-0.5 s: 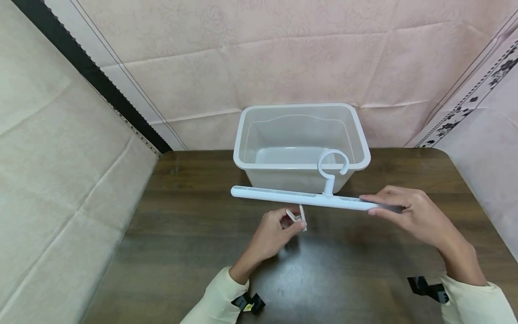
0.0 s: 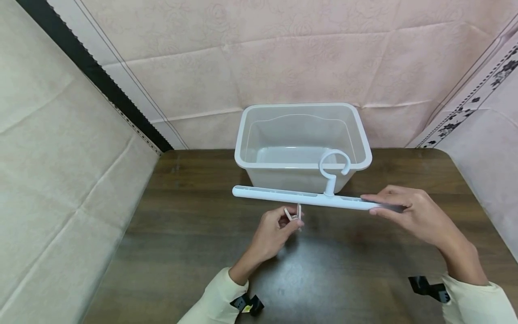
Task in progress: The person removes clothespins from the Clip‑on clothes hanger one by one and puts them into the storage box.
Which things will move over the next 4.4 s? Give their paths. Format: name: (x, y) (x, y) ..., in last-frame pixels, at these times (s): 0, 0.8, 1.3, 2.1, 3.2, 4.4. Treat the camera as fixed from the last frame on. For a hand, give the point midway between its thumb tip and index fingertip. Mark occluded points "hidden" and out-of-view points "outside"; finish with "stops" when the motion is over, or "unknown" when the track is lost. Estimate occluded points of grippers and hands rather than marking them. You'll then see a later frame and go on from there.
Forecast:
white clothespin: (295, 216) (288, 214) (289, 211) (284, 209) (276, 207) (255, 150)
left hand: (300, 218) (287, 223) (285, 216) (283, 211) (276, 210) (251, 154)

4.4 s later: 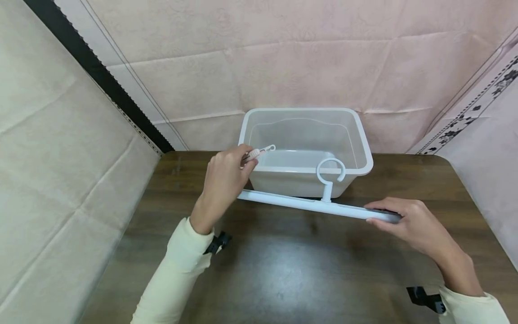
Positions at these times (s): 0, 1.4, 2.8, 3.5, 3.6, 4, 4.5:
white plastic clip-on hanger: (325, 206) (326, 206) (324, 210) (319, 222) (318, 223) (311, 234) hidden
white clothespin: (257, 153) (272, 145) hidden hidden hidden hidden hidden
left hand: (253, 157) (268, 149) (272, 156) (271, 168) (271, 170) (271, 176) unknown
right hand: (366, 216) (367, 216) (363, 224) (360, 230) (359, 231) (347, 240) unknown

